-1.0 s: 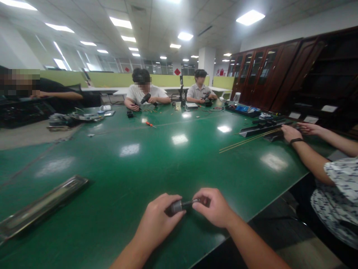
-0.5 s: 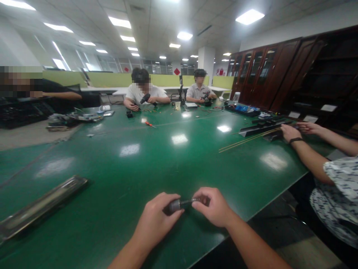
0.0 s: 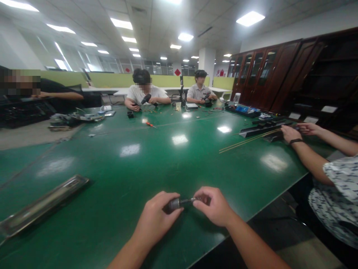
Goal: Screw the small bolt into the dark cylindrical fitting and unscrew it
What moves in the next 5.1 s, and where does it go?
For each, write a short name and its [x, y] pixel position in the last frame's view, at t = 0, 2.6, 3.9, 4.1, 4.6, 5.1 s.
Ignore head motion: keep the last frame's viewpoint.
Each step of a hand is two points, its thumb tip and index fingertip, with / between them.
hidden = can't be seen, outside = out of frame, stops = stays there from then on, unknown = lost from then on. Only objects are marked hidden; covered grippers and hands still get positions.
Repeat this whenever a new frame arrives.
dark cylindrical fitting: [175, 204] outside hidden hidden hidden hidden
right hand: [194, 203]/[194, 202] [191, 206]/[189, 207] [188, 211]/[189, 207] stops

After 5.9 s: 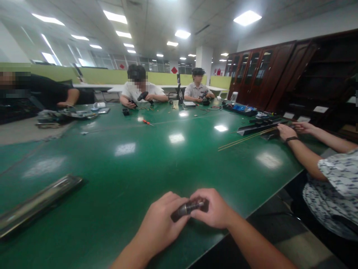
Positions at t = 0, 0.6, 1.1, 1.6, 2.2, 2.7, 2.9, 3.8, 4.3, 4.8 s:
dark cylindrical fitting: [182, 211] [183, 209] [183, 208] [183, 208] [182, 207] [181, 206] [180, 206] [178, 204] [177, 202] [175, 200]
small metal bolt: hidden [191, 206] [191, 206] [192, 206] [193, 205] [193, 203] [194, 203] [194, 199] stops
left hand: [188, 213]/[192, 205] [188, 214]/[189, 206] [187, 213]/[189, 205] [187, 213]/[188, 205] [186, 213]/[187, 204] [185, 212]/[187, 203] [184, 211]/[186, 203] [182, 208]/[183, 198] [181, 206]/[182, 197] [179, 204]/[180, 196]
right hand: [192, 215]/[190, 205] [193, 211]/[192, 210] [193, 210]/[193, 210] [193, 209]/[193, 210] [194, 208]/[194, 209] [194, 207]/[194, 208] [194, 206]/[194, 206] [194, 203]/[194, 202] [195, 202]/[194, 200] [195, 201]/[195, 199]

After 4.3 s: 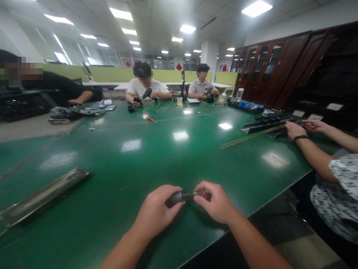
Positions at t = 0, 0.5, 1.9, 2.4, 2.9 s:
dark cylindrical fitting: [177, 197] [175, 196] hidden hidden outside
right hand: [195, 198]/[195, 196] [195, 197]/[195, 195] [195, 189]/[197, 199] [195, 190]/[196, 199] [191, 203]/[190, 201]

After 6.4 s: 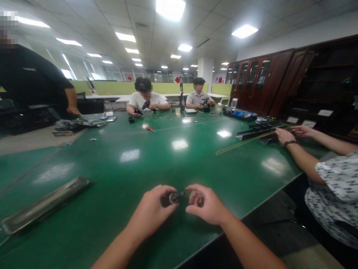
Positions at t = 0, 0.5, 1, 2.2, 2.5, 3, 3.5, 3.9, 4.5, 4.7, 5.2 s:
dark cylindrical fitting: [174, 198] [178, 207] [178, 208] [180, 202] [180, 202] [179, 205] [177, 206] [176, 206] stops
left hand: [175, 203]/[177, 194] [180, 212]/[184, 194] [183, 213]/[185, 194] [183, 208]/[185, 202] [182, 207]/[184, 201] [183, 210]/[185, 204] [181, 210]/[182, 204] [180, 209]/[181, 202] stops
right hand: [185, 212]/[184, 192] [186, 213]/[185, 205] [188, 211]/[186, 207] [189, 208]/[186, 206] [188, 207]/[186, 205] [189, 208]/[187, 206] [189, 208]/[187, 206] [190, 207]/[187, 205] [190, 205]/[189, 204] stops

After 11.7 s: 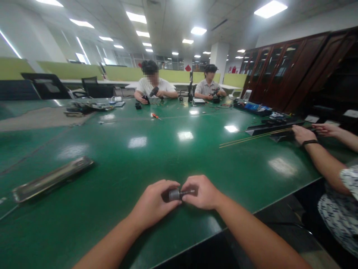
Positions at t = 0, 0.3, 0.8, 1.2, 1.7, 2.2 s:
dark cylindrical fitting: [174, 194] [179, 203] [178, 200] [177, 199] [176, 198] [176, 196]
small metal bolt: [182, 194] [187, 202] [187, 198] stops
left hand: [178, 200]/[179, 189] [183, 209]/[184, 200] [182, 206]/[184, 197] [182, 204]/[183, 195] stops
right hand: [183, 198]/[182, 195] [187, 205]/[188, 203] [188, 204]/[188, 202] [187, 201]/[187, 201] stops

